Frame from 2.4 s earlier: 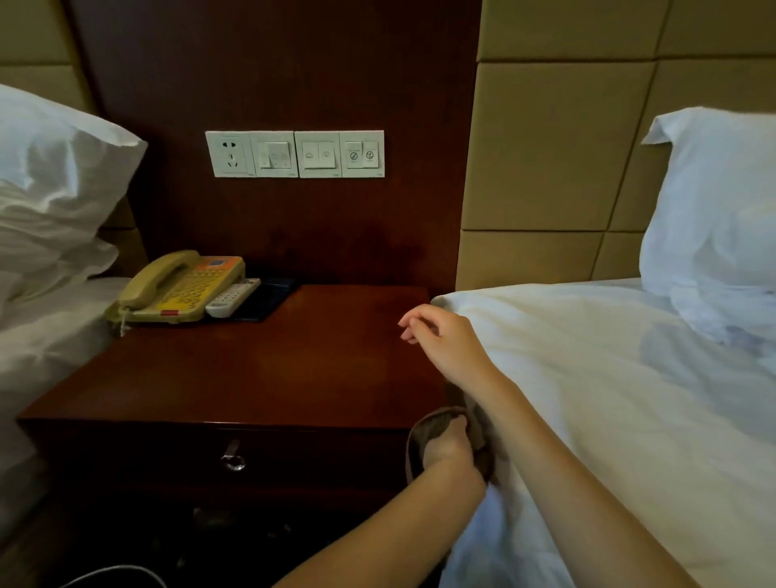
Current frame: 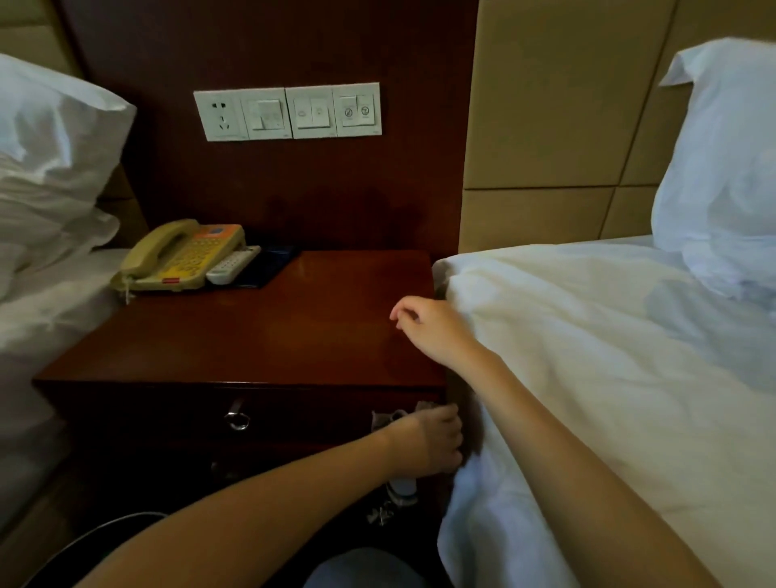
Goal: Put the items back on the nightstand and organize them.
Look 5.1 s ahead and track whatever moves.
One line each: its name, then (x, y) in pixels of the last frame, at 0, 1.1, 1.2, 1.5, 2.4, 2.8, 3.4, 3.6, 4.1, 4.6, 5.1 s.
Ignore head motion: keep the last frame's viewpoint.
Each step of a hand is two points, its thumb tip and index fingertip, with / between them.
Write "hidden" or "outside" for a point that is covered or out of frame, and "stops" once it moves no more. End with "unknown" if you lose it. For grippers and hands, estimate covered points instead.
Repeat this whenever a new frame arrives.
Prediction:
brown cleaning cloth: (406, 424) (438, 431) (432, 420) (326, 351) (241, 323) (240, 324) (175, 353) (167, 354) (312, 331) (385, 298) (392, 273)
left hand: (428, 455)/(446, 448) (377, 433)/(424, 409) (377, 438)/(419, 395) (315, 282)/(317, 292) (127, 328)/(127, 321) (120, 356)/(119, 340) (103, 378)/(108, 354) (97, 378)/(108, 352) (91, 379)/(108, 354) (191, 314)/(197, 320) (194, 293)/(189, 306)
right hand: (400, 309)/(388, 319) (392, 305)/(380, 312) (389, 304)/(378, 310) (376, 283)/(362, 279) (180, 349)/(222, 317) (202, 338)/(222, 316) (136, 386)/(157, 348) (137, 390)/(147, 351) (286, 324)/(299, 307) (369, 288)/(381, 276) (374, 257)/(385, 248)

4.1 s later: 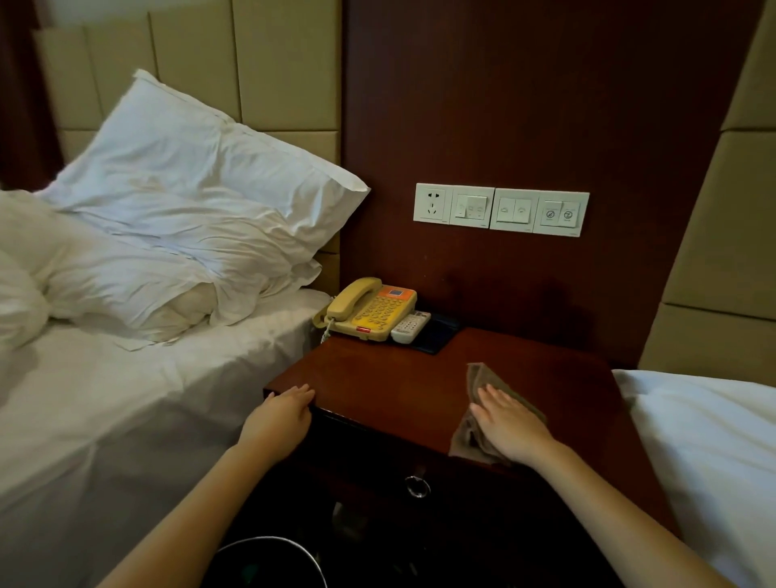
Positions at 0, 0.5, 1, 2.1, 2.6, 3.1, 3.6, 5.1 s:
brown cleaning cloth: (491, 415) (561, 399) (561, 371) (479, 352) (572, 371) (606, 449) (597, 425) (482, 407)
left hand: (306, 402)/(316, 384) (386, 367)/(388, 373) (385, 347)/(378, 358) (383, 346)/(376, 360) unknown
right hand: (471, 402)/(476, 386) (548, 385)/(556, 373) (547, 351)/(555, 344) (471, 334)/(473, 328) (562, 354)/(571, 348) (580, 426)/(584, 408) (577, 416)/(582, 397) (476, 361)/(466, 368)

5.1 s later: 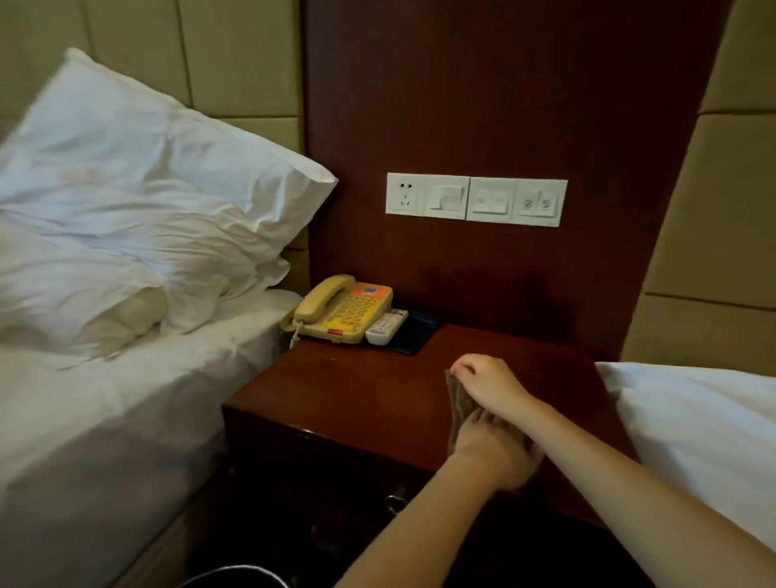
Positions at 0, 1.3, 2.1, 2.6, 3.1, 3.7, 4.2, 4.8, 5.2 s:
brown cleaning cloth: (464, 412) (261, 391) (254, 440) (257, 477) (279, 487) (377, 520) (505, 575) (456, 573) outside
left hand: (538, 444)/(518, 417) (294, 365)/(274, 366) (224, 390)/(236, 417) (223, 453)/(240, 456) (242, 444)/(273, 450) (320, 456)/(372, 477) (458, 525)/(492, 546) outside/(473, 555) outside
right hand: (456, 362)/(445, 370) (432, 366)/(432, 362) (434, 367)/(434, 366) (433, 367)/(435, 364) (435, 368)/(436, 365) (413, 372)/(413, 371) (473, 414)/(471, 422) (551, 420)/(541, 429) (541, 426)/(534, 434)

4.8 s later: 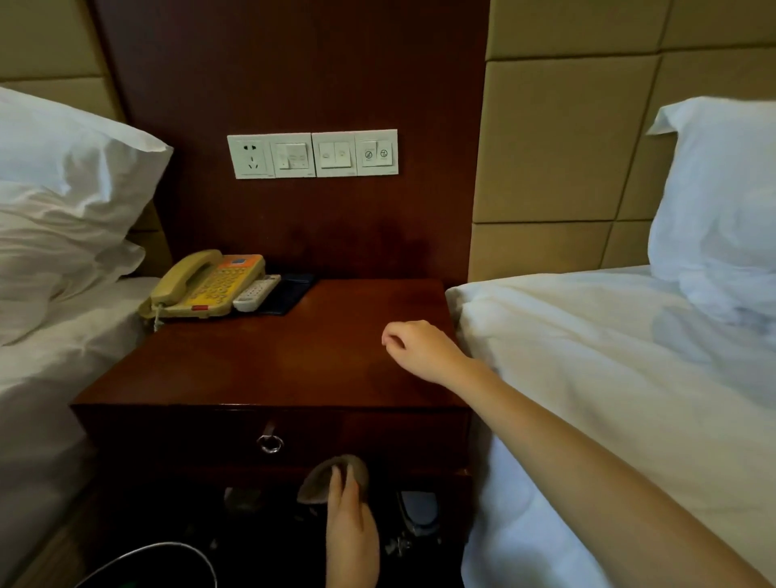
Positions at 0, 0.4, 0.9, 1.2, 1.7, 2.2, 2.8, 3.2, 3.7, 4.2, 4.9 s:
brown cleaning cloth: (333, 479) (441, 472) (455, 470) (453, 470) (378, 476) (261, 396) (289, 333) (310, 352) (364, 349) (299, 356) (188, 371)
left hand: (357, 500)/(348, 461) (452, 536)/(461, 531) (463, 501)/(470, 492) (459, 510)/(479, 462) (380, 501)/(400, 467) (239, 349)/(257, 353) (251, 303)/(264, 301) (297, 314)/(304, 317) (246, 325)/(259, 325) (217, 336)/(230, 336) (150, 365)/(157, 357)
right hand: (388, 338)/(384, 348) (384, 345)/(383, 354) (376, 350)/(377, 355) (376, 355)/(380, 361) (375, 355)/(379, 359) (337, 318)/(329, 327) (299, 298)/(312, 303) (303, 321)/(293, 309) (369, 348)/(368, 328) (312, 357)/(309, 336) (202, 371)/(203, 349)

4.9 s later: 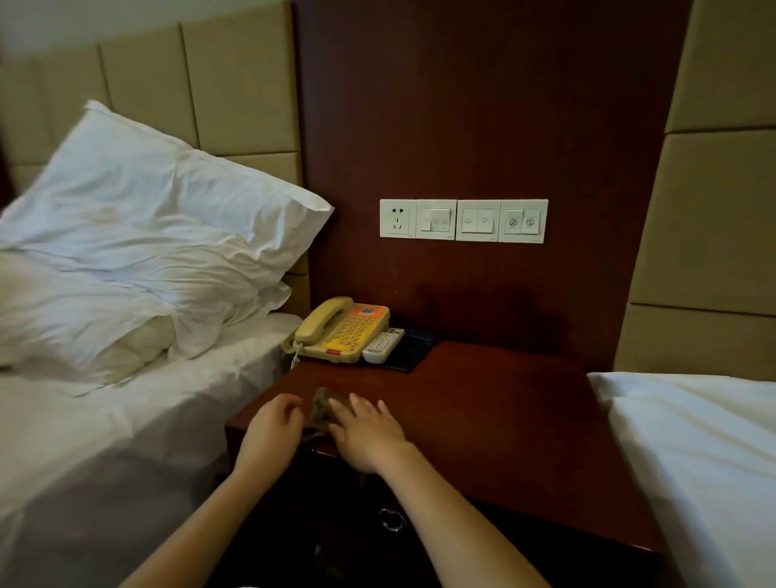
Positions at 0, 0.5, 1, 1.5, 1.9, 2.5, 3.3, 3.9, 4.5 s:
brown cleaning cloth: (320, 416) (389, 425) stops
white remote control: (383, 344) (383, 344) (387, 338) (391, 336) (440, 333) (454, 352) (442, 356) stops
left hand: (296, 405)/(300, 397) (370, 366)/(362, 347) (392, 350)/(372, 333) (395, 343)/(377, 344) (440, 352)/(419, 333) (427, 373)/(412, 361) (413, 362)/(400, 352) stops
right hand: (335, 420)/(336, 396) (431, 355)/(440, 355) (429, 346)/(426, 364) (425, 351)/(422, 364) (433, 332)/(434, 339) (455, 341)/(460, 350) (444, 347)/(451, 359) (432, 370)/(448, 345) (423, 357)/(448, 333)

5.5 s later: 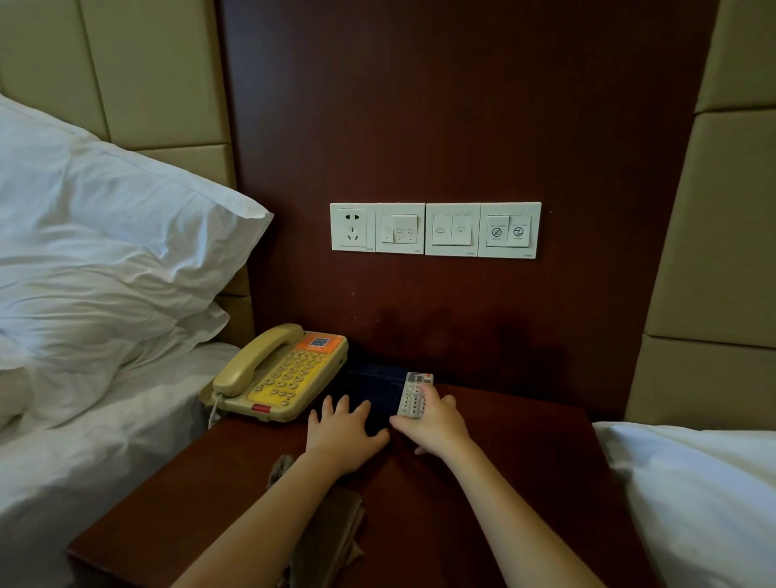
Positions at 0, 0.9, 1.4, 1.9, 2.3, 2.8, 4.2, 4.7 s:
brown cleaning cloth: (325, 531) (325, 531) (325, 531) (247, 507) (302, 478) (380, 478) (338, 457) (333, 478)
left hand: (388, 427)/(367, 395) (387, 427)/(365, 393) (322, 387)/(323, 386) (243, 425)/(249, 410) (292, 468)/(281, 461) (395, 501)/(391, 458) (302, 399)/(310, 434) (300, 398)/(296, 417)
right hand: (390, 414)/(418, 381) (387, 415)/(415, 381) (391, 391)/(392, 398) (224, 538)/(233, 495) (338, 439)/(338, 423) (386, 427)/(382, 425) (332, 476)/(335, 414) (284, 419)/(290, 419)

